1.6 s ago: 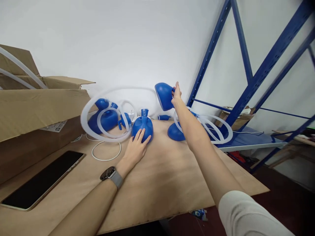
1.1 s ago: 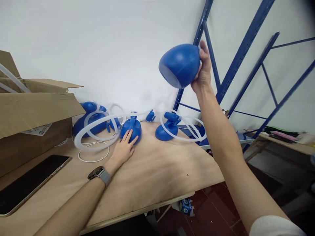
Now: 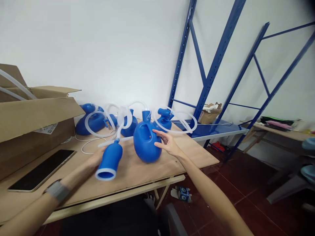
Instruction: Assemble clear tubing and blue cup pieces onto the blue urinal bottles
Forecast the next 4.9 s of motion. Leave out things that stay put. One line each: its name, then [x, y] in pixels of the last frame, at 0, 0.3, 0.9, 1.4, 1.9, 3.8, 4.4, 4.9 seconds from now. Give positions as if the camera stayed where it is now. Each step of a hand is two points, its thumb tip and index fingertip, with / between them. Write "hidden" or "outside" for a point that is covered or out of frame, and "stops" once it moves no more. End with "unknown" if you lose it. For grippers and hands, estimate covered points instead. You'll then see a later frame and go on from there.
blue urinal bottle: [147, 140] [148, 149] [153, 146] [153, 146] [153, 146] [159, 144] [160, 147] [161, 146]
blue cup piece with handle: [110, 161] [129, 163] [118, 163] [115, 158] [124, 150] [153, 158] stops
clear corrugated tubing: [122, 121] [117, 131] [115, 132] [115, 132] [115, 132] [115, 132] [120, 127] [121, 136]
white plastic ring: [105, 174] [131, 174] [116, 168] [111, 164] [102, 152] [98, 149] stops
white plastic ring: [146, 111] [143, 121] [146, 122] [146, 122] [146, 122] [146, 122] [142, 127] [140, 128]
left hand: [114, 144]/[118, 147] [119, 165]/[112, 149] [110, 163]/[109, 164] [101, 163]/[100, 169] [102, 161]/[96, 169] [146, 141]/[146, 140] [144, 120]/[145, 123] [138, 120]/[135, 122]
right hand: [154, 145]/[152, 131] [150, 148]/[147, 136] [120, 163]/[109, 154] [121, 157]/[109, 150] [123, 155]/[118, 144] [147, 127]/[150, 123] [148, 137]/[143, 125] unknown

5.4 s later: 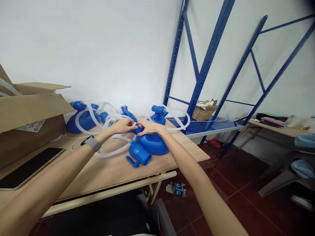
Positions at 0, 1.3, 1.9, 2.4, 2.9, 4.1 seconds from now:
blue urinal bottle: [153, 143] [148, 141] [146, 138] [149, 138] stops
blue cup piece with handle: [140, 153] [140, 153] [140, 153] [140, 153] [133, 152] [89, 152]
white plastic ring: [134, 125] [128, 127] [90, 146] hidden hidden hidden
left hand: [139, 127]/[130, 129] [132, 124]/[124, 127] [92, 148]/[83, 153] [81, 159]/[83, 159] [81, 159]/[82, 160] [91, 155]/[93, 146]
right hand: [136, 137]/[135, 126] [130, 139]/[131, 126] [127, 128]/[128, 117] [166, 117]/[171, 110] [132, 163]/[129, 148] [89, 162]/[86, 142]

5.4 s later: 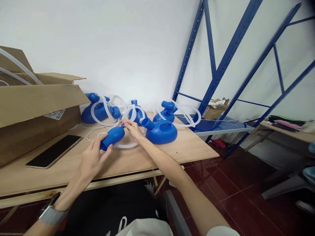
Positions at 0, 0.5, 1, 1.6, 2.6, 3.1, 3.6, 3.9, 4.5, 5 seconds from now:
blue cup piece with handle: [113, 137] [109, 136] [112, 139] [111, 136] [98, 129] [108, 133] [98, 133] [80, 130] [121, 126] [114, 139]
clear corrugated tubing: [129, 121] [128, 117] [131, 118] [132, 117] [136, 140] [129, 149] stops
white plastic ring: hidden [96, 161] [96, 161] [96, 161] [96, 161] [96, 161] [96, 161] [96, 161] [96, 161] [92, 147]
left hand: [110, 144]/[106, 135] [104, 137]/[101, 133] [114, 144]/[104, 136] [110, 142]/[103, 134] [97, 132]/[95, 131] [109, 141]/[102, 130] [98, 135]/[92, 130] [76, 130]/[69, 131] [102, 161]/[105, 141] [95, 152]/[96, 143]
right hand: [123, 121]/[121, 125] [123, 120]/[124, 117] [121, 115]/[123, 117] [120, 114]/[117, 115] [147, 100]/[149, 97] [129, 133]/[127, 116] [121, 127]/[118, 120] [113, 148]/[109, 140] [124, 135]/[125, 120] [119, 145]/[118, 131]

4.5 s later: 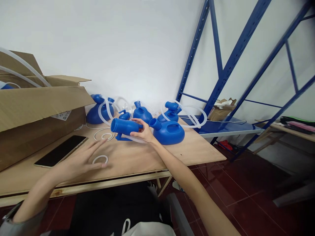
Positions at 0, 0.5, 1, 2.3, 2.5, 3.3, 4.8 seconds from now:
blue cup piece with handle: [125, 127] [119, 139] [116, 141] [117, 140] [117, 141] [117, 143] [114, 145]
white plastic ring: [100, 161] [97, 147] [101, 141] [102, 142] [102, 143] [102, 146] [98, 147]
left hand: [106, 162]/[109, 142] [100, 152]/[101, 144] [103, 144]/[100, 137] [105, 147]/[101, 138] [105, 149]/[101, 138] [103, 150]/[102, 139] [108, 148]/[99, 141]
right hand: [128, 136]/[130, 121] [123, 146]/[122, 132] [120, 148]/[118, 132] [121, 148]/[118, 131] [121, 149]/[118, 133] [121, 146]/[118, 135] [119, 149]/[116, 132]

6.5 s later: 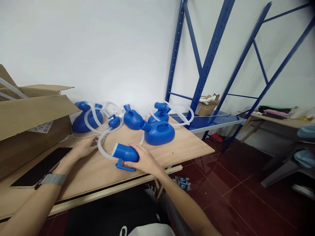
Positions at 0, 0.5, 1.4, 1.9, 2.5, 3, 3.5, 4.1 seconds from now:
blue urinal bottle: [159, 133] [159, 133] [160, 136] [160, 138] [161, 141] [157, 142] [158, 144] [167, 133]
blue cup piece with handle: [127, 153] [118, 135] [120, 139] stops
white plastic ring: [95, 140] [82, 135] [142, 126] [142, 129] [141, 131] [147, 130] [150, 128] [151, 122]
white plastic ring: [115, 150] [109, 134] hidden hidden hidden hidden hidden hidden
left hand: [101, 144]/[100, 141] [88, 134]/[82, 132] [147, 126]/[143, 123] [148, 130]/[143, 130] [149, 134]/[142, 132] [152, 127]/[148, 132] [149, 122]/[155, 128] [121, 136]/[116, 130]
right hand: [123, 166]/[128, 143] [115, 141]/[117, 131] [151, 135]/[151, 126] [151, 137]/[152, 128] [150, 138]/[152, 129] [149, 138]/[150, 132] [148, 140]/[150, 134] [159, 125]/[157, 124]

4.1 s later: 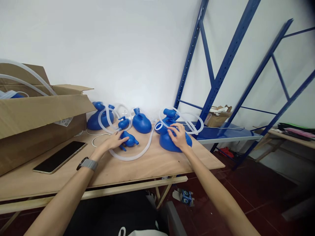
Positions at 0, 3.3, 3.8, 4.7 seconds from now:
blue cup piece with handle: [128, 140] [78, 124] [98, 116] [124, 123]
clear corrugated tubing: [133, 157] [140, 111] [144, 111] [139, 118]
white plastic ring: hidden [63, 128] [88, 117] [111, 124]
left hand: [129, 136]/[124, 130] [79, 125]/[71, 130] [102, 116]/[94, 118] [124, 127]/[106, 123]
right hand: [167, 130]/[165, 128] [149, 104]/[149, 100] [162, 96]/[160, 98] [139, 119]/[140, 120]

